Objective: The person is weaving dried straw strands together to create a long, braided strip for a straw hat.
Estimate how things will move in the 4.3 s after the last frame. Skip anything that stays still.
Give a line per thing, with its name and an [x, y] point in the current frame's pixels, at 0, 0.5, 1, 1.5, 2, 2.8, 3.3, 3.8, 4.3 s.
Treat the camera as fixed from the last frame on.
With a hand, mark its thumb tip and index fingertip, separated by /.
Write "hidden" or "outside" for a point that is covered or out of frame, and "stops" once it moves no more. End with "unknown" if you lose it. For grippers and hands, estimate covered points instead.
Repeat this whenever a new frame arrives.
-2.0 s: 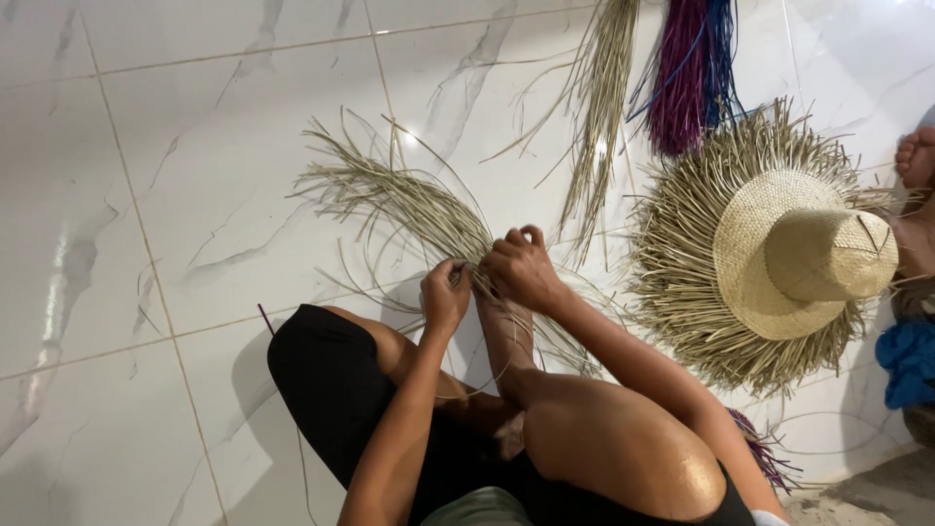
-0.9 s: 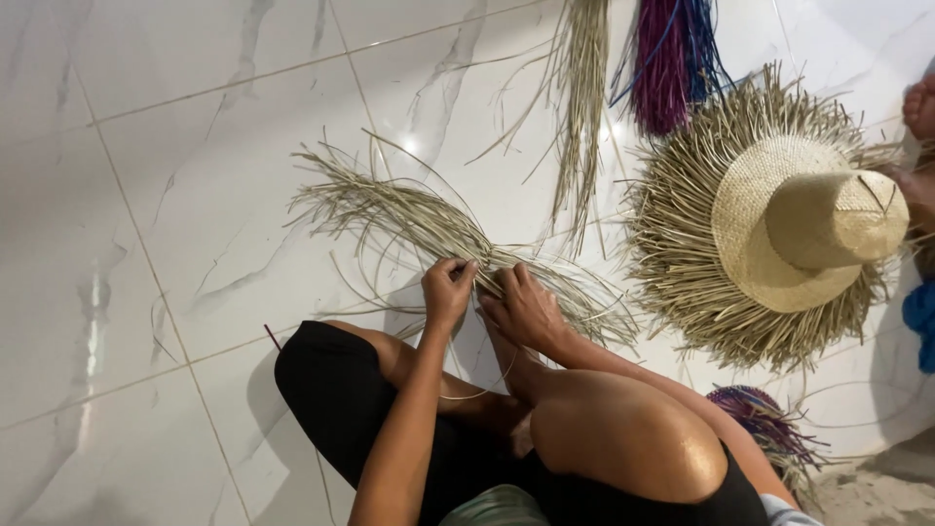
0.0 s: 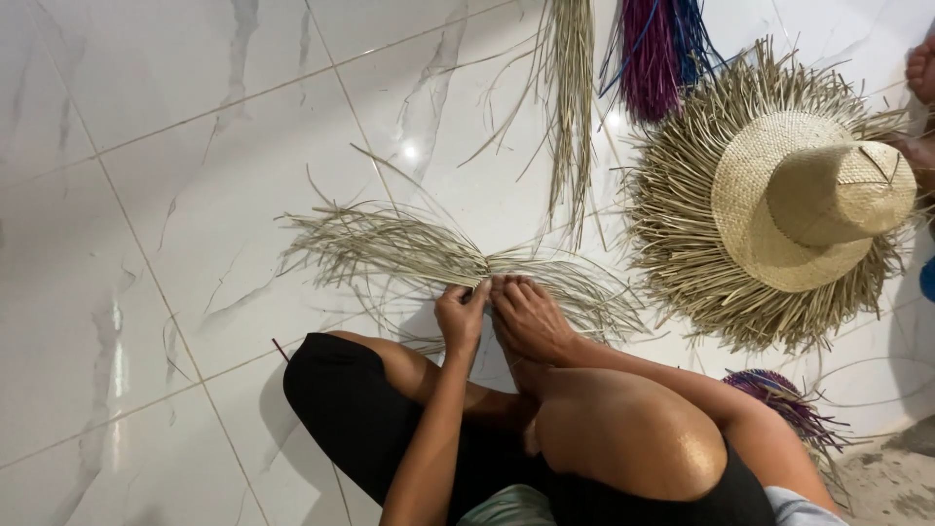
partly woven bundle of dried straw strands: [484, 269] [480, 271] [473, 275] [473, 266] [476, 269] [467, 269] [465, 269] [465, 254] [470, 257]
left hand: [486, 285]/[478, 292] [491, 288]/[482, 292] [477, 287]/[470, 291] [474, 285]/[471, 293] [489, 279]/[477, 280] [483, 278]/[450, 262] [484, 282]/[452, 270] [464, 267]/[446, 269] [467, 271]/[463, 274]
right hand: [495, 311]/[495, 293] [574, 330]/[568, 291] [478, 280]/[476, 276] [440, 340]/[428, 342] [403, 339]/[406, 347] [472, 279]/[463, 268] [467, 281]/[468, 271] [467, 250]/[475, 240] [473, 265]/[476, 254]

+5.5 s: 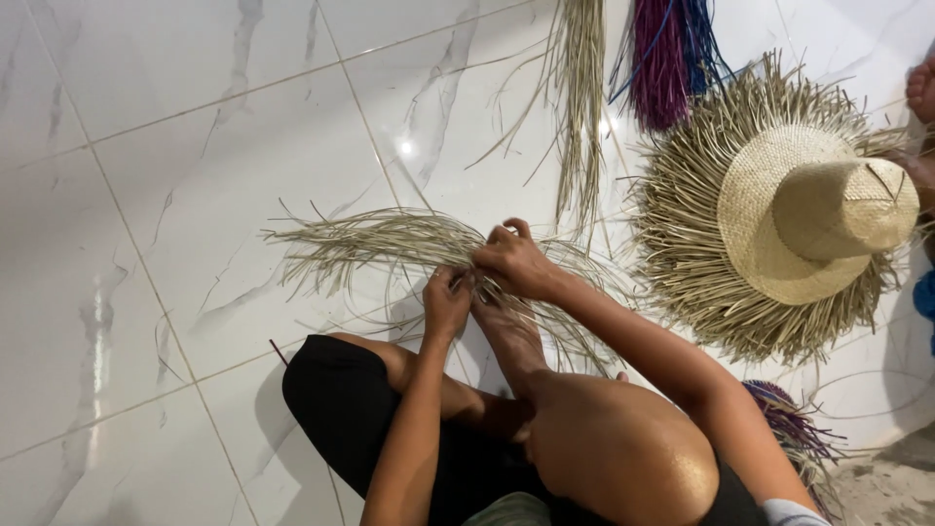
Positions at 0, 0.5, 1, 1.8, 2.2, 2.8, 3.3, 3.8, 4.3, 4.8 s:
right hand: [474, 273]/[476, 269] [484, 302]/[488, 297] [490, 285]/[489, 286] [475, 257]/[469, 256] [462, 268]/[465, 262] [488, 289]/[495, 296] [490, 288]/[496, 283] [487, 272]/[480, 268] [482, 265]/[480, 262] [470, 271]/[469, 267]

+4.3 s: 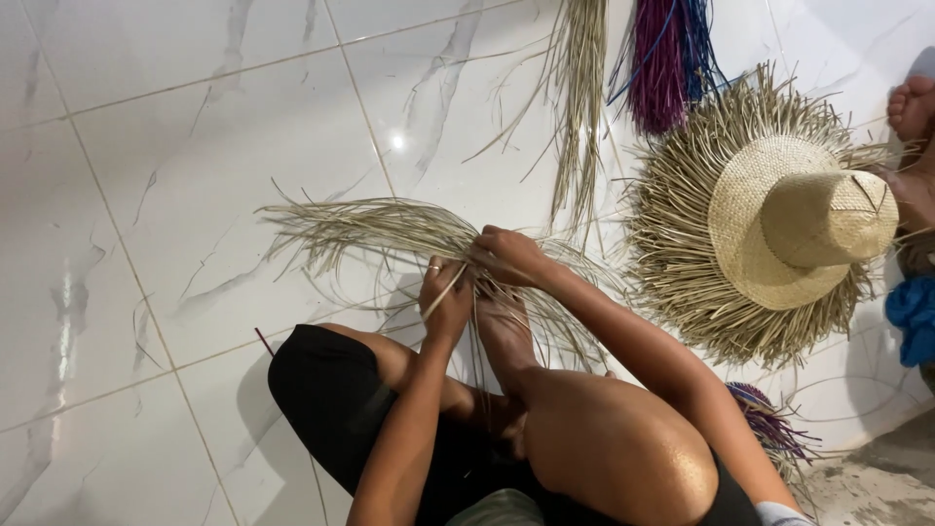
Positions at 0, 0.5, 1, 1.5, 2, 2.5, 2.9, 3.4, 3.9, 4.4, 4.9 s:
right hand: [476, 259]/[474, 256] [464, 264]/[463, 261] [480, 287]/[490, 280] [488, 276]/[492, 274] [488, 275]/[490, 272] [482, 279]/[479, 274] [479, 265]/[480, 259] [466, 265]/[470, 262] [488, 290]/[491, 287] [488, 280]/[491, 276] [480, 267]/[476, 266]

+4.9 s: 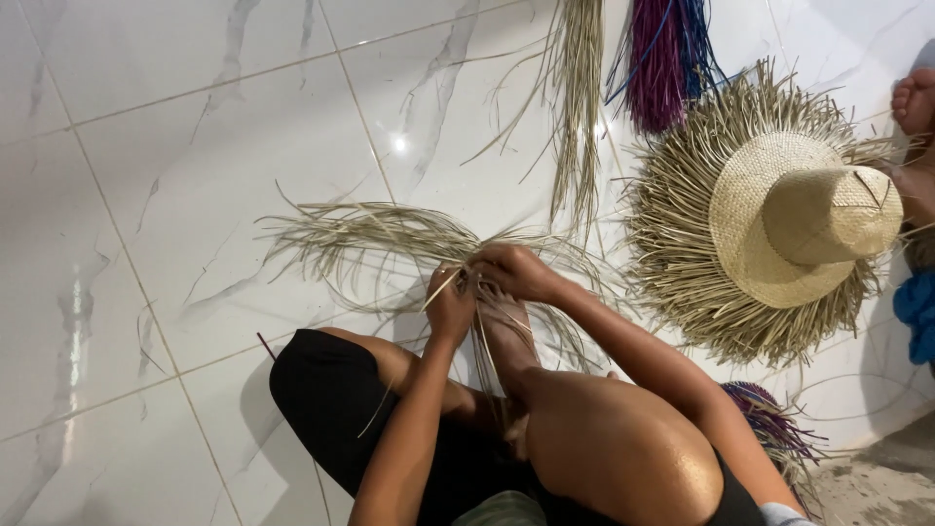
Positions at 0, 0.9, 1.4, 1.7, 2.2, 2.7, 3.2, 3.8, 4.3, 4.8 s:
partly woven bundle of dried straw strands: [472, 259] [480, 259] [482, 260] [481, 260] [485, 260] [491, 250] [486, 237] [473, 241] [470, 239] [480, 230]
left hand: [473, 277]/[470, 268] [475, 272]/[469, 265] [476, 274]/[475, 270] [480, 272]/[477, 276] [488, 259]/[468, 279] [481, 264]/[473, 256] [485, 237]/[476, 254] [432, 275]/[444, 271] [445, 271]/[432, 261] [491, 265]/[489, 257]
right hand: [479, 267]/[474, 265] [497, 291]/[494, 291] [492, 274]/[485, 271] [494, 263]/[495, 260] [465, 313]/[458, 309] [509, 249]/[516, 258] [500, 235]/[500, 241] [424, 300]/[421, 300] [434, 295]/[422, 295] [487, 225]/[498, 230]

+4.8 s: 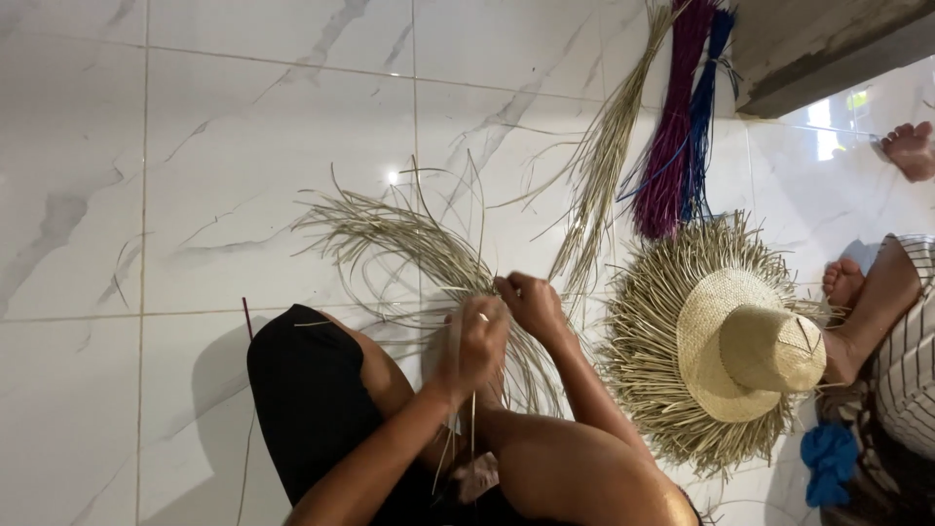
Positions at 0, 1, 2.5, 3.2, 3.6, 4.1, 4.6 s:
partly woven bundle of dried straw strands: [488, 291] [484, 291] [473, 296] [471, 294] [472, 294] [463, 291] [462, 290]
left hand: [501, 320]/[500, 313] [472, 303]/[469, 302] [463, 305]/[461, 301] [463, 305]/[462, 303] [463, 305]/[462, 302] [460, 306]/[452, 308] [458, 306]/[456, 301]
right hand: [497, 288]/[503, 295] [485, 308]/[483, 312] [469, 323]/[467, 322] [469, 322]/[465, 320] [469, 311]/[468, 315] [463, 280]/[460, 274] [464, 281]/[469, 275]

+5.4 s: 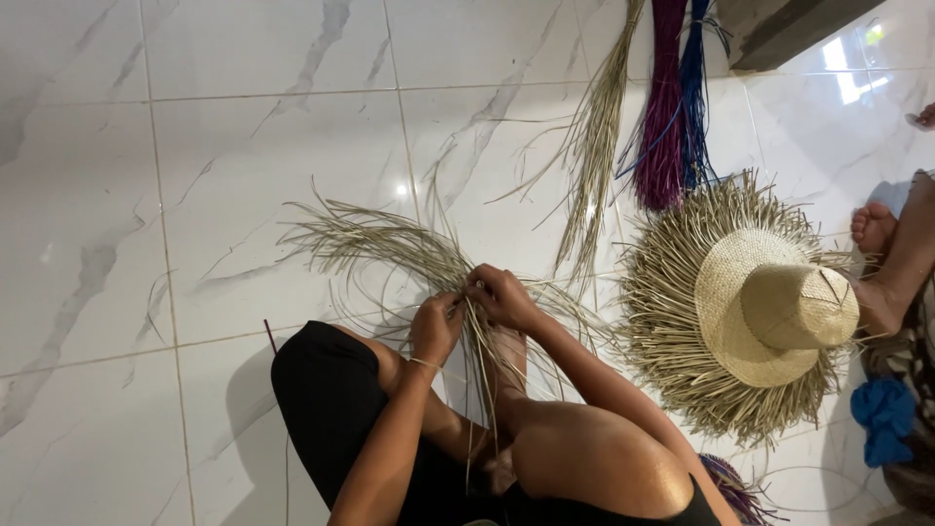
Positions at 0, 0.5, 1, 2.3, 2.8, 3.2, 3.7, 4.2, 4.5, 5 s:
partly woven bundle of dried straw strands: [467, 291] [476, 294] [477, 295] [475, 294] [479, 295] [477, 295] [483, 301] [483, 300] [479, 300] [479, 307]
left hand: [462, 304]/[463, 301] [465, 307]/[464, 304] [467, 306]/[465, 306] [468, 306]/[465, 303] [470, 306]/[465, 307] [475, 311]/[472, 308] [479, 311]/[475, 310] [479, 314]/[476, 310] [476, 311]/[473, 308] [479, 292]/[462, 315]
right hand: [466, 294]/[468, 287] [485, 330]/[481, 323] [477, 320]/[477, 319] [488, 325]/[488, 328] [482, 317]/[479, 313] [485, 294]/[485, 291] [490, 332]/[490, 325] [492, 302]/[487, 304] [483, 321]/[488, 317] [475, 360]/[472, 340]

